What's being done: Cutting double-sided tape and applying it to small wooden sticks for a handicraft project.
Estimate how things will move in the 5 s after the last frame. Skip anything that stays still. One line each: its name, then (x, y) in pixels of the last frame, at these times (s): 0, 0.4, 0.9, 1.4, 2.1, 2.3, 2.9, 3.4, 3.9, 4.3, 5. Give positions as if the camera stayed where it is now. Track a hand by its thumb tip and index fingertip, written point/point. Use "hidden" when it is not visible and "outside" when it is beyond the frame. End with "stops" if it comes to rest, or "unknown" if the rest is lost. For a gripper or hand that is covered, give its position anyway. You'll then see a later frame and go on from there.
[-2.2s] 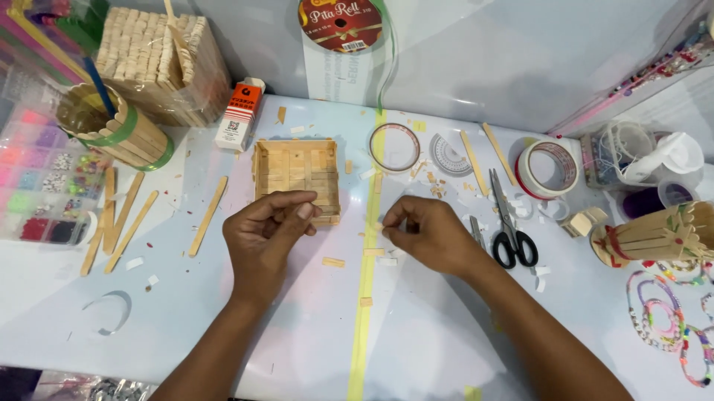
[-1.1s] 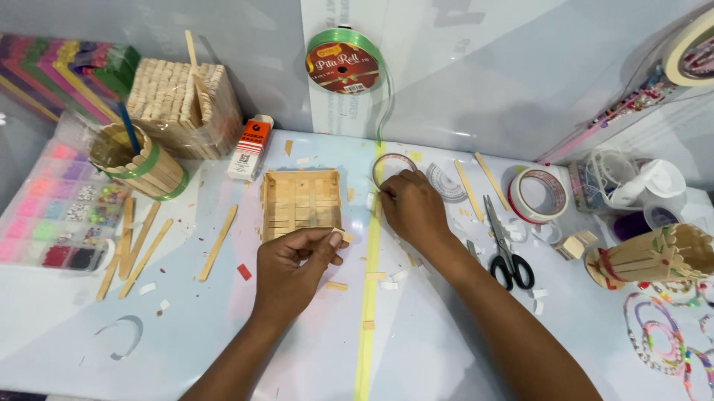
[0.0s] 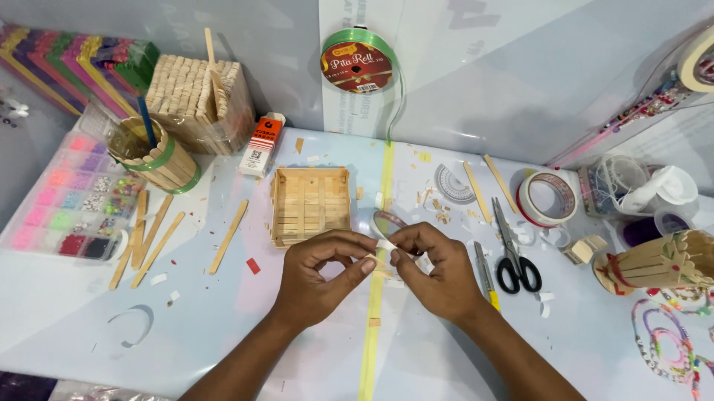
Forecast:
thin double-sided tape roll: (395, 228) (404, 255) (396, 267) (399, 282) (404, 282) (406, 282) (406, 283) (405, 284) (405, 285) (405, 294) (416, 297)
small cut wooden stick piece: (371, 257) (376, 261) (373, 248) (378, 258) (380, 264) (381, 264) (380, 266) (380, 268) (379, 270) (380, 275) (382, 284)
left hand: (374, 264)/(372, 258) (378, 267)/(377, 261) (370, 252)/(372, 247) (377, 266)/(375, 257) (379, 268)/(380, 250) (378, 269)/(380, 252) (381, 269)/(382, 255) (382, 270)/(383, 257) (380, 270)/(383, 260) (381, 272)/(392, 275) (369, 275)/(382, 292)
right hand: (396, 253)/(389, 241) (393, 252)/(379, 241) (389, 258)/(383, 250) (388, 262)/(381, 259) (391, 266)/(385, 266) (389, 267)/(385, 266) (388, 268)/(385, 266) (386, 268)/(384, 267) (384, 270)/(383, 268) (386, 277)/(385, 277) (391, 286)/(384, 285)

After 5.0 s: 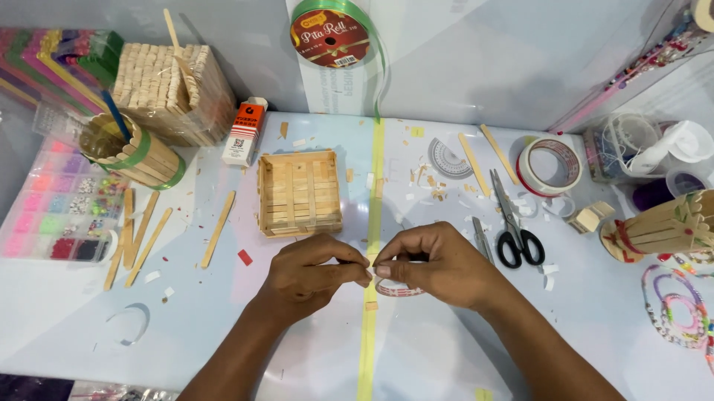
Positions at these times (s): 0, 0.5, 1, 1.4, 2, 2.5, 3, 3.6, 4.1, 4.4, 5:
thin double-sided tape roll: (400, 284) (404, 291) (402, 293) (402, 296) (410, 252) (408, 252) (409, 257) (409, 221) (388, 211) (395, 194) (379, 201)
small cut wooden stick piece: (368, 271) (368, 275) (365, 275) (364, 275) (367, 251) (364, 251) (362, 255) (365, 245) (359, 236) (365, 233) (371, 239)
left hand: (355, 262)/(369, 279) (355, 266)/(365, 283) (351, 265)/(361, 281) (348, 265)/(361, 279) (373, 254)/(370, 255) (367, 253)/(368, 252) (369, 253)/(368, 255) (365, 247)/(377, 262) (352, 238)/(366, 248) (358, 239)/(373, 239) (369, 245)/(381, 247)
right hand: (380, 272)/(373, 271) (379, 273)/(371, 270) (377, 276)/(369, 277) (377, 274)/(369, 274) (381, 253)/(377, 254) (380, 251)/(375, 252) (379, 254)/(370, 260) (381, 243)/(367, 242) (380, 246)/(381, 205) (385, 231)/(378, 219) (379, 236)/(373, 225)

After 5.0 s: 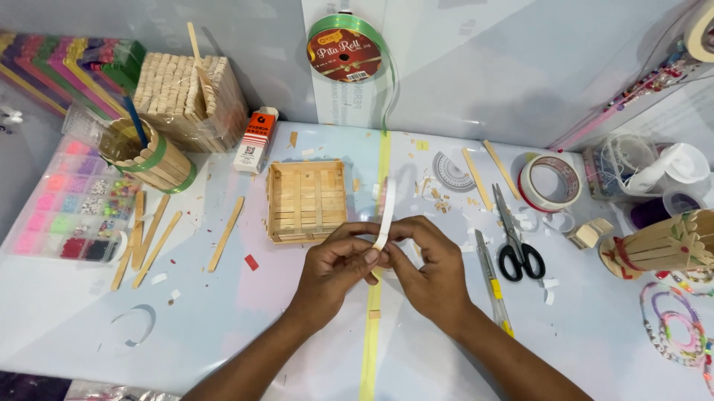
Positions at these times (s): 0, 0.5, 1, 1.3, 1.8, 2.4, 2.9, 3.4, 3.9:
thin double-sided tape roll: (387, 209) (377, 202) (373, 204) (372, 205) (377, 206) (387, 213) (393, 217) (393, 217) (384, 210)
black-handled scissors: (514, 241) (510, 233) (516, 238) (519, 228) (507, 304) (438, 295) (432, 289) (430, 289) (440, 294)
small cut wooden stick piece: (378, 246) (372, 238) (373, 244) (372, 244) (376, 245) (382, 253) (385, 258) (386, 258) (380, 250)
left hand: (376, 252)/(387, 254) (369, 247)/(382, 247) (369, 253)/(379, 260) (365, 251)/(378, 260) (371, 252)/(381, 261) (379, 261)/(390, 266) (386, 265)/(393, 272) (386, 266)/(393, 273) (377, 258)/(386, 266)
right hand: (386, 244)/(381, 233) (504, 254)/(500, 223) (510, 266)/(529, 244) (513, 260)/(525, 251) (517, 341)/(501, 299) (453, 330)/(438, 306) (443, 322)/(429, 296) (441, 322)/(428, 295) (448, 324)/(432, 301)

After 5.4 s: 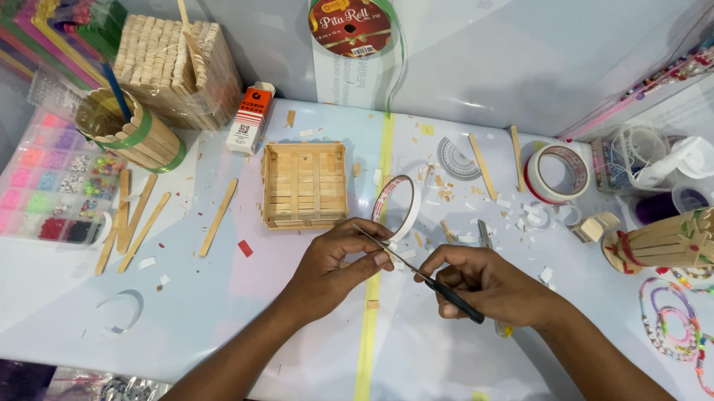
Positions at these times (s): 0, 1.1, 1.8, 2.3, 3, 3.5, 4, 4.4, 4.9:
thin double-sided tape roll: (396, 207) (394, 207) (394, 215) (389, 207) (404, 233) (431, 200) (392, 171) stops
black-handled scissors: (430, 281) (427, 278) (457, 273) (497, 231) (493, 239) (488, 248) stops
small cut wooden stick piece: (387, 250) (386, 250) (382, 250) (378, 245) (385, 265) (368, 230) (370, 245) (383, 247) (386, 254)
left hand: (385, 257)/(392, 266) (385, 258)/(392, 266) (385, 259)/(390, 269) (374, 252)/(385, 260) (382, 275)/(383, 290) (363, 236)/(370, 250) (370, 243)/(368, 254) (381, 251)/(373, 263) (382, 257)/(381, 272)
right hand: (436, 312)/(421, 285) (434, 303)/(418, 279) (494, 298)/(446, 273) (501, 258)/(503, 232) (427, 247)/(418, 201) (432, 185)/(435, 195) (412, 173)/(413, 168) (392, 238)/(386, 247) (394, 249)/(393, 258)

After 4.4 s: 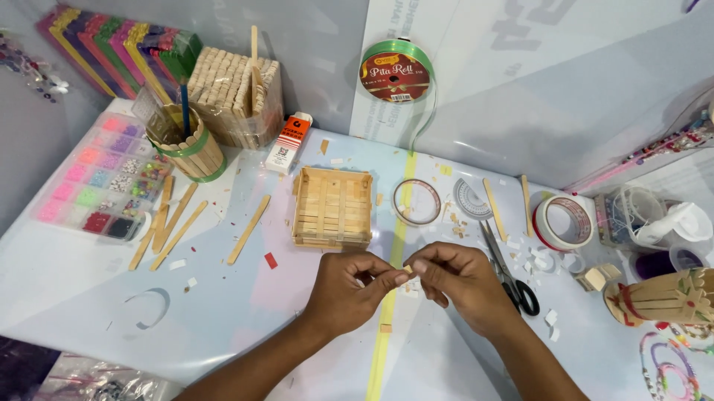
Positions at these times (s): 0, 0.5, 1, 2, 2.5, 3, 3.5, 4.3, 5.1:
left hand: (406, 274)/(396, 284) (406, 280)/(403, 294) (408, 282)/(400, 299) (411, 281)/(404, 296) (413, 283)/(405, 297) (414, 282)/(392, 303) (413, 283)/(401, 299) (405, 276)/(406, 269) (406, 278)/(408, 268)
right hand: (416, 263)/(409, 271) (415, 274)/(414, 282) (414, 275)/(414, 280) (419, 270)/(423, 284) (418, 275)/(420, 287) (420, 276)/(423, 289) (420, 276)/(422, 289) (421, 279)/(410, 276) (420, 276)/(414, 275)

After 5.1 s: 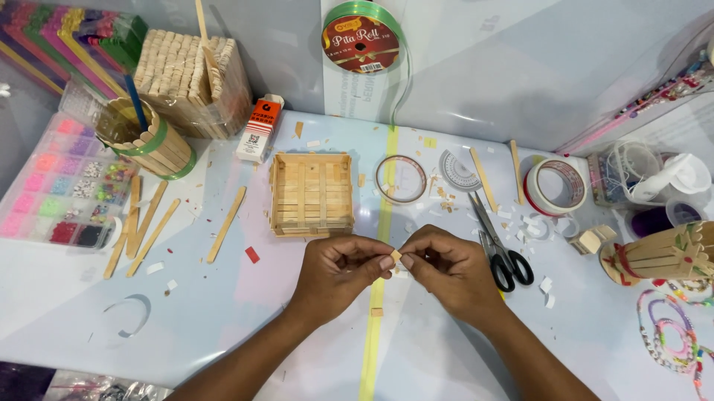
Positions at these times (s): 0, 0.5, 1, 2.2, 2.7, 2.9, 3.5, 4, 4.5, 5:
black-handled scissors: (500, 247) (500, 247) (500, 247) (500, 247) (500, 247) (500, 247) (499, 241) (521, 232) stops
yellow and clear utility knife: (486, 250) (486, 250) (486, 250) (486, 250) (486, 250) (486, 250) (486, 250) (486, 250) (526, 284) (492, 266)
small cut wooden stick piece: (396, 256) (399, 257) (397, 256) (392, 253) (389, 261) (385, 267) (370, 238) (371, 233) (377, 234) (385, 241)
left hand: (391, 262)/(392, 251) (392, 263)/(394, 252) (390, 260)/(394, 249) (388, 257)/(393, 243) (382, 249)/(392, 263) (390, 256)/(388, 279) (365, 231)/(370, 231) (375, 245)/(376, 228) (375, 246)/(377, 229) (386, 253)/(384, 236)
right hand: (405, 258)/(398, 258) (408, 260)/(403, 264) (405, 260)/(402, 265) (403, 260)/(393, 259) (401, 260)/(402, 258) (389, 271)/(387, 274) (495, 233)/(505, 224) (510, 237)/(518, 237) (485, 259)/(500, 255) (427, 254)/(423, 247)

